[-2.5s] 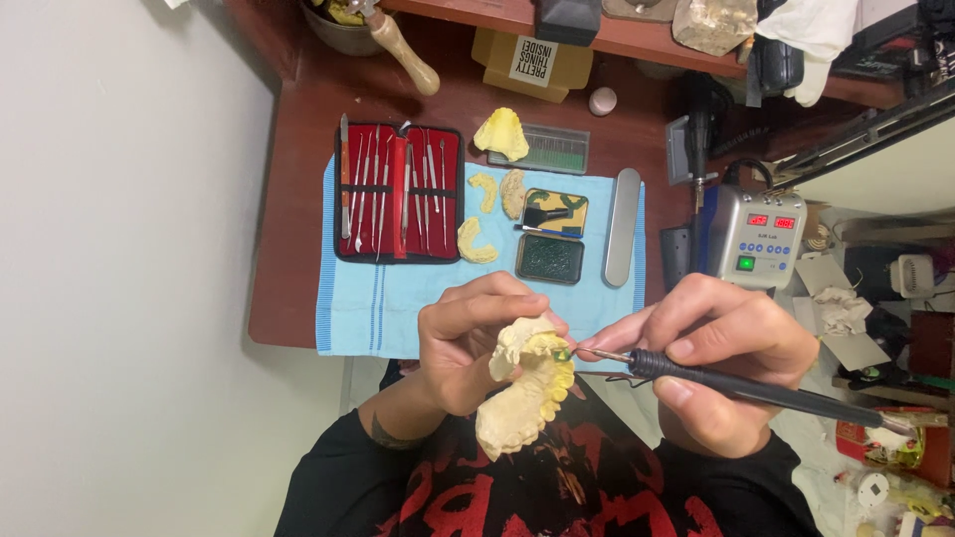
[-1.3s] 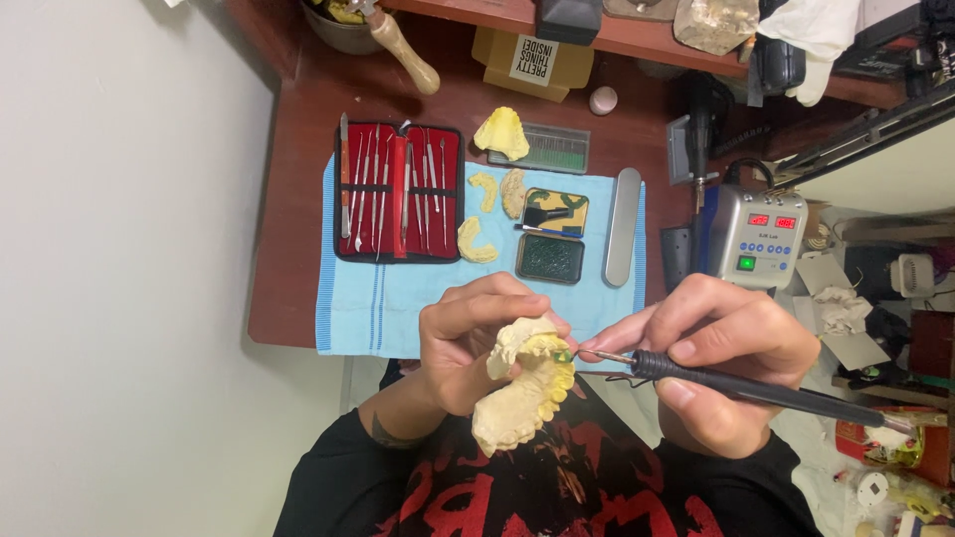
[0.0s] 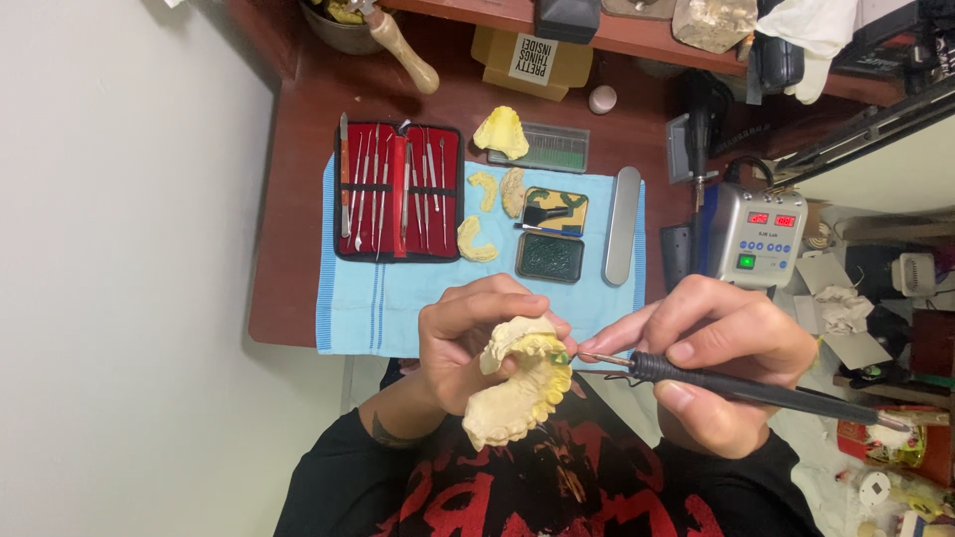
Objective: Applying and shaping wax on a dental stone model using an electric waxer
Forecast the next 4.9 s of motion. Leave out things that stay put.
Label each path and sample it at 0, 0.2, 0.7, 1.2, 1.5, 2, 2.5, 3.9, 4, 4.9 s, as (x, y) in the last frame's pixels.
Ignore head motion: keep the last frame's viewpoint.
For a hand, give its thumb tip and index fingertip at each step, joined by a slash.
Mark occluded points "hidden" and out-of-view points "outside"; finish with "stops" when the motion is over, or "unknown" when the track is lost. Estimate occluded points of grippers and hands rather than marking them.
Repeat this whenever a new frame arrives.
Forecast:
yellow dental stone model with green wax: (522, 382) (522, 382) (521, 381) (520, 382) (519, 383) (520, 384) (519, 385) (511, 365) (495, 358) (461, 338)
black electric waxer pen: (728, 386) (728, 385) (725, 382) (727, 384) (723, 382) (725, 385) (724, 385) (750, 340) (753, 321) (733, 199)
left hand: (518, 360)/(542, 308) (515, 358)/(542, 306) (516, 358)/(542, 306) (518, 364)/(542, 308) (514, 364)/(542, 308) (515, 365)/(542, 308) (514, 365)/(542, 310) (511, 347)/(537, 302) (491, 341)/(513, 290) (449, 323)/(458, 278)
right hand: (669, 383)/(684, 362) (669, 380)/(684, 359) (666, 379)/(683, 358) (668, 379)/(683, 358) (667, 377)/(681, 353) (668, 383)/(680, 358) (665, 380)/(681, 359) (698, 320)/(720, 305) (702, 293)/(725, 284) (698, 178)/(729, 168)

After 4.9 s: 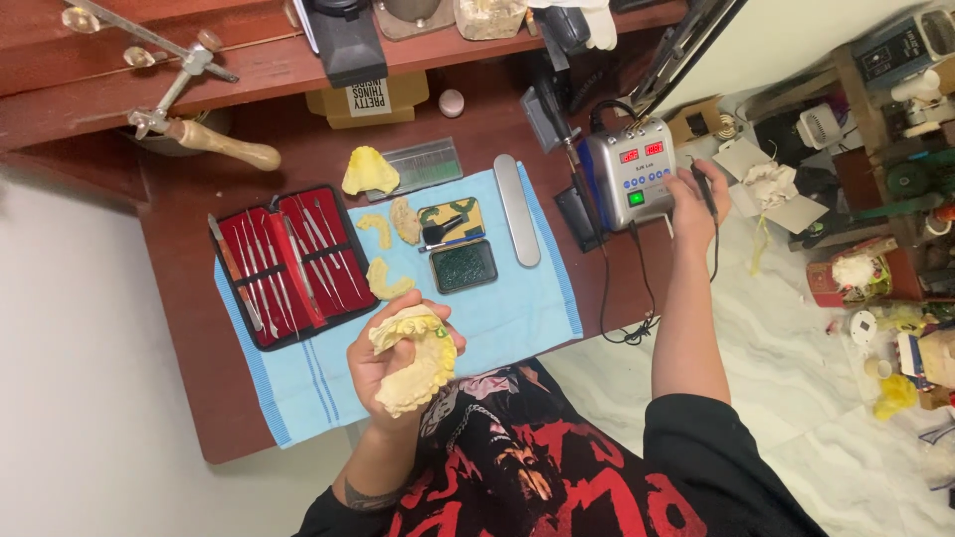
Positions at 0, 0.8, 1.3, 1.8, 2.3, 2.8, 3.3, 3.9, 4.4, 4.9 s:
yellow dental stone model with green wax: (419, 359) (437, 353) (438, 351) (434, 319) (471, 303) (464, 294) (470, 294) (473, 285) stops
black electric waxer pen: (704, 191) (686, 202) (698, 213) (741, 257) (569, 280) (561, 286) stops
left hand: (405, 346)/(414, 300) (426, 339)/(432, 295) (423, 339)/(428, 296) (420, 316)/(403, 275) (463, 300)/(446, 260) (453, 291)/(435, 255) (460, 288)/(441, 253) (462, 279)/(443, 243) stops
right hand: (668, 173)/(698, 160) (644, 185)/(677, 170) (658, 189)/(691, 180) (727, 220)/(722, 204) (537, 273)/(548, 258) (532, 276)/(542, 265) stops

